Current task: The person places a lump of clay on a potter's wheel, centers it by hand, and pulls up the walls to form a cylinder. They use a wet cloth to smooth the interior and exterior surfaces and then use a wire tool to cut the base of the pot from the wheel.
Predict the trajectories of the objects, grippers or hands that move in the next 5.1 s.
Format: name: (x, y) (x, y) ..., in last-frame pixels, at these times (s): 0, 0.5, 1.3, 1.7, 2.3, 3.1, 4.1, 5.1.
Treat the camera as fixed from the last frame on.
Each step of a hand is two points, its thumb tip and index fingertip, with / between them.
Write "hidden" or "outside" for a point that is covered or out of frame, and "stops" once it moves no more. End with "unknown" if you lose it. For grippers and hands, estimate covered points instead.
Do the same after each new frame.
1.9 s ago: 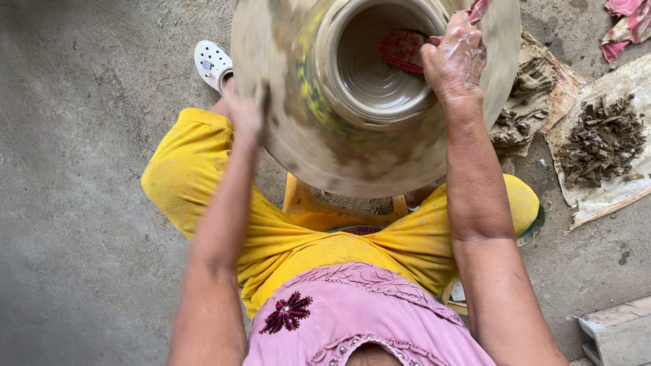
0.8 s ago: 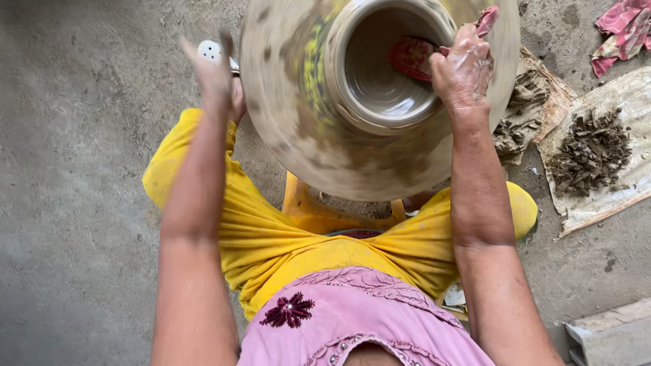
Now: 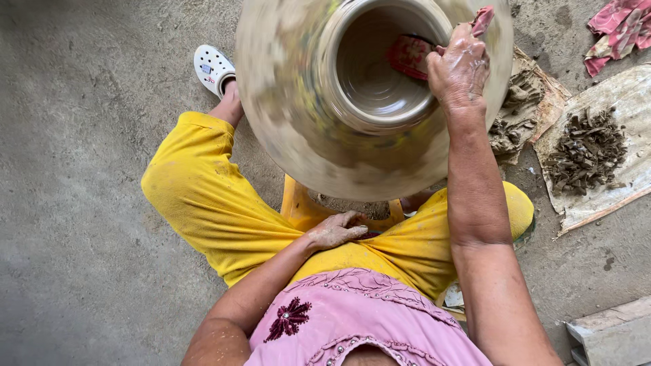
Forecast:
wet red patterned cloth: (414, 57) (418, 53) (415, 53) (419, 53) (419, 51) (418, 48) (424, 43) (426, 42)
left hand: (366, 229)/(366, 218) (254, 10)/outside (229, 31)/(201, 23) (276, 119)/(235, 112) (286, 128)/(243, 122) (246, 78)/(221, 75) (274, 116)/(231, 103) (362, 221)/(362, 205)
right hand: (442, 52)/(453, 41) (446, 48)/(458, 41) (444, 48)/(455, 40) (446, 49)/(456, 42) (446, 47)/(458, 37) (449, 44)/(457, 37) (453, 42)/(463, 34) (457, 39)/(466, 32)

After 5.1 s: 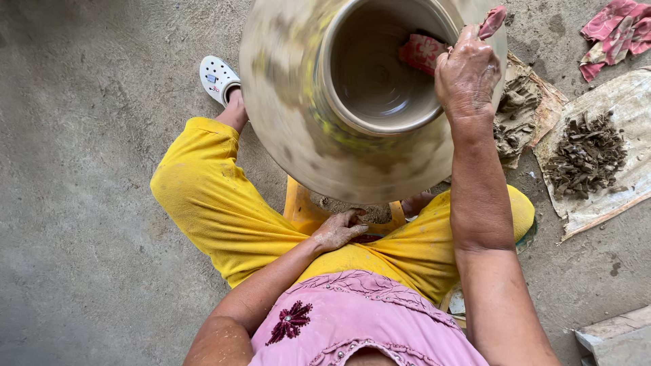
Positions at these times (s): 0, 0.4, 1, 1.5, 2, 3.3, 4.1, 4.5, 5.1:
wet clay pot: (389, 62) (390, 63) (390, 59) (388, 58) (387, 62) (392, 55) (411, 69) stops
wet red patterned cloth: (425, 54) (427, 54) (426, 59) (413, 55) (414, 64) (415, 61) (491, 55) (485, 125) (479, 183)
left hand: (366, 228)/(366, 212) (364, 228)/(360, 214) (297, 138)/(278, 143) (358, 212)/(357, 205) (358, 213)/(356, 213) (356, 208)/(353, 202) (353, 206)/(349, 194) (352, 214)/(351, 201) (340, 215)/(337, 201)
right hand: (455, 51)/(463, 44) (454, 53)/(464, 46) (447, 52)/(466, 38) (433, 49)/(457, 45) (447, 59)/(462, 45) (444, 56)/(466, 44) (513, 58)/(544, 53) outside (485, 205)/(496, 199)

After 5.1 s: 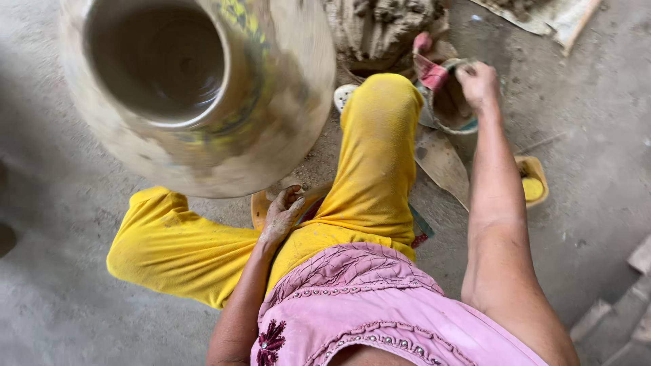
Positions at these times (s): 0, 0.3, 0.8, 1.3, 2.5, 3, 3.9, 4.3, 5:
round potter's wheel: (198, 66) (198, 66) (198, 66) (222, 70) (225, 66) (225, 66) (207, 67) stops
wet clay pot: (161, 59) (161, 59) (161, 59) (161, 59) (172, 72) (170, 74) (151, 66) (164, 65) (163, 69)
muddy orange smoothing cloth: hidden hidden (462, 102) (594, 100) (286, 17) (284, 19) (280, 21) (277, 26) (278, 27)
left hand: (303, 200)/(299, 188) (300, 203)/(294, 191) (304, 207)/(297, 196) (131, 141)/(117, 138) (323, 175)/(327, 167) (272, 160)/(272, 149) (242, 6)/(278, 40) (247, 10)/(268, 31) (251, 10)/(272, 36)
right hand: (450, 83)/(460, 67) (470, 116)/(487, 96) (460, 119)/(467, 109) (584, 98)/(580, 98) (291, 32)/(271, 16) (287, 35)/(268, 9) (279, 37)/(263, 7) (280, 37)/(265, 20) (276, 38)/(263, 21)

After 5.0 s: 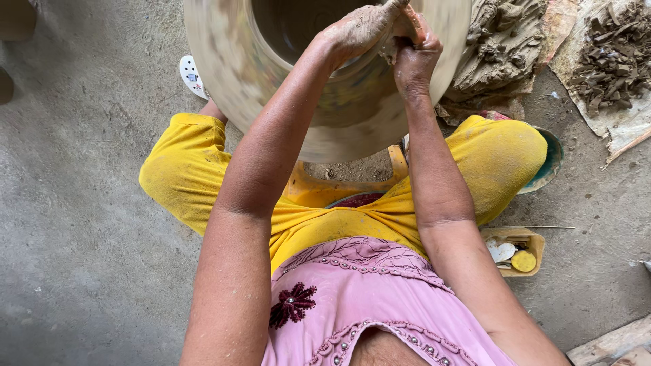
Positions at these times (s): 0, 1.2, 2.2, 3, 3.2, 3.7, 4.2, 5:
muddy orange smoothing cloth: (409, 25) (404, 29) (406, 30) (407, 31) (407, 30) (409, 31) (407, 29) (403, 39)
left hand: outside/(395, 30) (402, 5)/(395, 27) (403, 10)/(399, 27) (403, 13)/(387, 34) (402, 12)/(395, 32) (403, 14)/(401, 27) (408, 13)/(412, 30) (426, 9)/(406, 22)
right hand: (399, 34)/(399, 13) (399, 36)/(399, 17) (399, 30)/(398, 27) (399, 25)/(398, 26) (400, 25)/(398, 29) (400, 27)/(396, 32) (401, 28)/(399, 12) (388, 28)/(397, 11)

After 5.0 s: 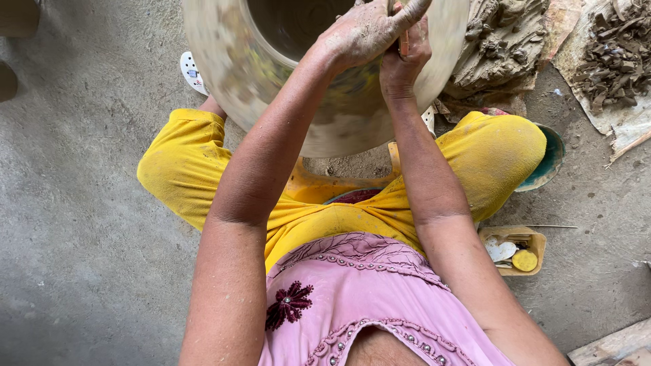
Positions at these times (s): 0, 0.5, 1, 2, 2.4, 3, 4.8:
muddy orange smoothing cloth: (403, 37) (406, 28) (406, 27) (411, 28) (426, 25) outside (564, 160)
left hand: (425, 6)/(405, 19) (436, 17)/(390, 4) (437, 19)/(397, 8) (436, 21)/outside (401, 10)/outside (200, 111)/(211, 93) (216, 89)/(202, 78)
right hand: (388, 26)/(397, 8) (385, 27)/(407, 5) (384, 28)/(404, 8) (386, 31)/(399, 21) (410, 26)/(428, 9) outside (582, 149)/(579, 139)

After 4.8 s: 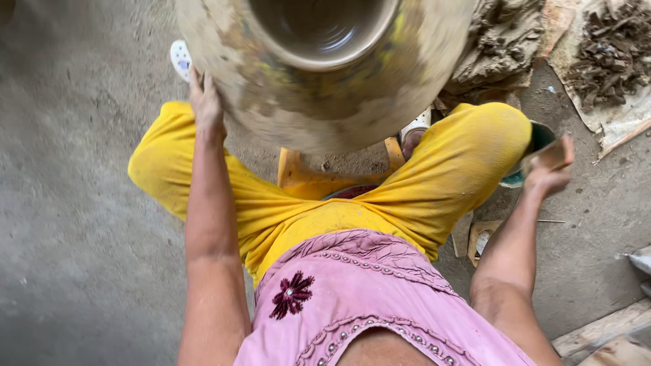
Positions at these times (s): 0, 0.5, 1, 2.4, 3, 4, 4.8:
round potter's wheel: (325, 24) (335, 34) (341, 3) (292, 12) stops
thin cutting string: hidden hidden hidden (371, 146) (324, 156) (337, 113) outside
left hand: (209, 75)/(193, 64) (227, 92)/(208, 84) (294, 124)/(291, 117) (368, 161)/(375, 154) (274, 160)/(262, 130) (258, 135)/(260, 134) outside

